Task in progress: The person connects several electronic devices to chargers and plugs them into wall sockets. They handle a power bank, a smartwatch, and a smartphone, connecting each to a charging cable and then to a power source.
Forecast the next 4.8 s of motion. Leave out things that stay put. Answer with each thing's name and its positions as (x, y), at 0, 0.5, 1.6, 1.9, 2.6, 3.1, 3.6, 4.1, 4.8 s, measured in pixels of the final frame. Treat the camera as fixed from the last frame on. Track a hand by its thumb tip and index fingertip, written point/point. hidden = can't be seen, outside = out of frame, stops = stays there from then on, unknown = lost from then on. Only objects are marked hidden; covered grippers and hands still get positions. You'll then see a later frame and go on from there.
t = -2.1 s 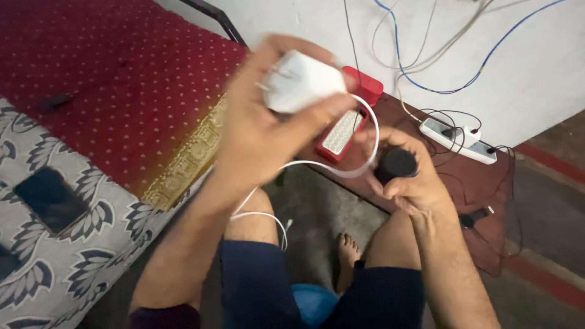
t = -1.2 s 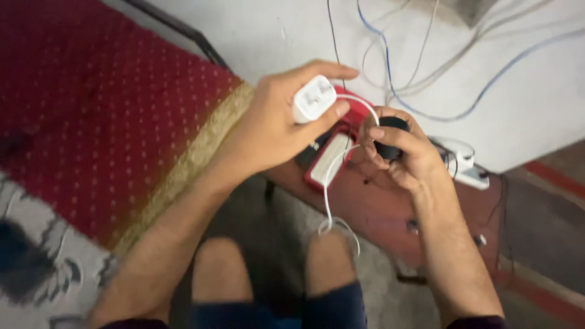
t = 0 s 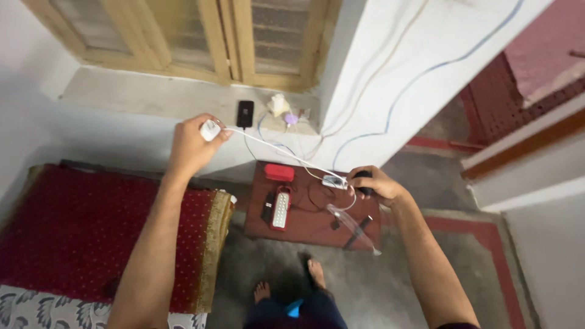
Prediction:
white charger with cable: (210, 131) (364, 174) (539, 126) (540, 101) (487, 44) outside outside (461, 23) (418, 30)
small black cylindrical speaker: (364, 182) (436, 188) outside (581, 117) (540, 49) outside outside outside (385, 2)
left hand: (230, 134)/(220, 131) (374, 172)/(364, 156) (552, 120)/(550, 121) (551, 92)/(548, 94) (496, 37)/(490, 38) outside outside (458, 14)/(455, 19) (411, 23)/(409, 27)
right hand: (351, 183)/(349, 184) (438, 172)/(434, 172) (579, 151)/(562, 145) (572, 115)/(562, 108) (531, 51)/(529, 51) outside outside outside outside/(383, 9)

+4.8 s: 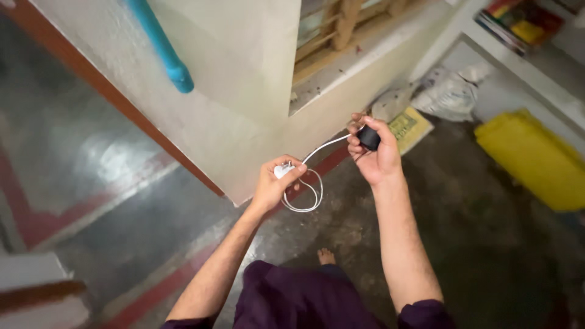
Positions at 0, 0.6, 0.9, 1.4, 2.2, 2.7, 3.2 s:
white charger with cable: (283, 171) (346, 154) (357, 159) (343, 127) (189, 123) (327, 113) (370, 114)
small black cylindrical speaker: (368, 138) (410, 118) (402, 128) (377, 158) (383, 184) (375, 143) (404, 132)
left hand: (303, 168)/(303, 170) (369, 164)/(358, 136) (382, 175)/(371, 140) (357, 132)/(350, 110) (183, 132)/(178, 108) (336, 123)/(317, 103) (377, 125)/(359, 106)
right hand: (368, 119)/(356, 118) (396, 120)/(399, 121) (401, 126)/(402, 126) (377, 168)/(362, 167) (375, 190)/(368, 193) (368, 155)/(358, 150) (396, 144)/(377, 133)

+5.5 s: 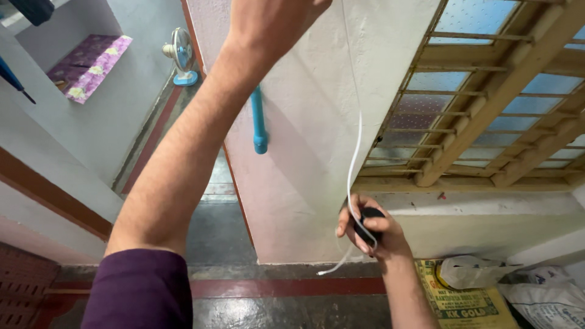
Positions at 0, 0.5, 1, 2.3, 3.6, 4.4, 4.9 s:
small black cylindrical speaker: (369, 225) (381, 213) (373, 221) (376, 221) (359, 227) (368, 221) (369, 226)
right hand: (372, 222)/(360, 217) (366, 205)/(364, 202) (362, 213)/(358, 212) (367, 213)/(358, 210) (362, 208)/(344, 210) (364, 204)/(363, 207) (338, 241)/(340, 236)

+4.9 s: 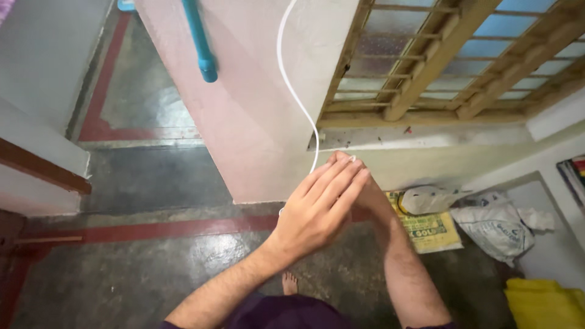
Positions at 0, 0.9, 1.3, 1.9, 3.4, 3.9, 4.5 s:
small black cylindrical speaker: (362, 163) (365, 173) (359, 167) (366, 171) (369, 175) (377, 166) (376, 180)
left hand: (343, 198)/(355, 173) (326, 184)/(332, 174) (324, 195)/(332, 182) (328, 201)/(325, 190) (342, 197)/(337, 190) (335, 201)/(329, 192) (335, 195)/(329, 187)
right hand: (328, 179)/(331, 175) (376, 153)/(358, 162) (375, 161)/(355, 151) (374, 182)/(366, 152) (382, 189)/(370, 158) (404, 167)/(366, 156) (398, 178)/(373, 164)

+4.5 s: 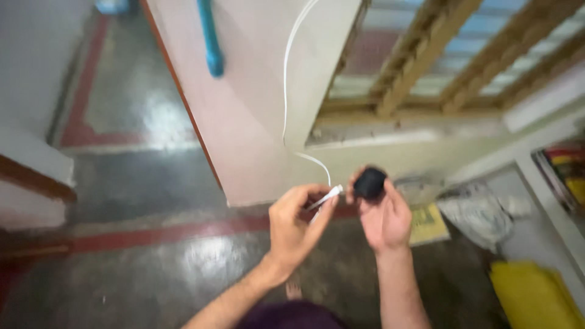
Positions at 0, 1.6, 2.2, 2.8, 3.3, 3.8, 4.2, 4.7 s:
white charger with cable: hidden hidden hidden (261, 39) (270, 161) (264, 177) (251, 191) (246, 194)
small black cylindrical speaker: (369, 184) (382, 77) (367, 76) (355, 113) (340, 155) (342, 168) (334, 174) (310, 178)
right hand: (390, 182)/(366, 168) (379, 51)/(371, 64) (364, 50)/(356, 65) (356, 89)/(345, 103) (348, 135)/(328, 151) (346, 147)/(325, 156) (340, 152)/(312, 162) (321, 160)/(297, 172)

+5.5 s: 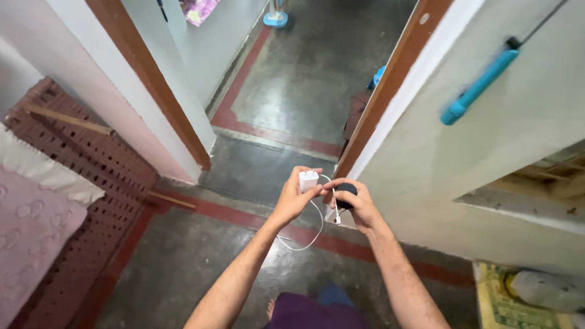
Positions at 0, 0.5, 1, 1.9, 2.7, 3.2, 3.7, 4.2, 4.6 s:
white charger with cable: (308, 181) (277, 150) (265, 113) outside outside outside outside outside outside
small black cylindrical speaker: (346, 196) (323, 161) (314, 88) (381, 40) (439, 5) (452, 27) (500, 30) (582, 64) outside
left hand: (318, 189)/(311, 176) (286, 157)/(284, 147) (267, 120)/(273, 116) (364, 1)/outside outside outside outside/(549, 4) outside outside
right hand: (338, 195)/(329, 188) (318, 155)/(308, 153) (318, 84)/(309, 78) (381, 32)/(379, 39) outside/(439, 5) (456, 23)/(453, 25) (506, 27)/(502, 29) (583, 61)/(581, 64) outside

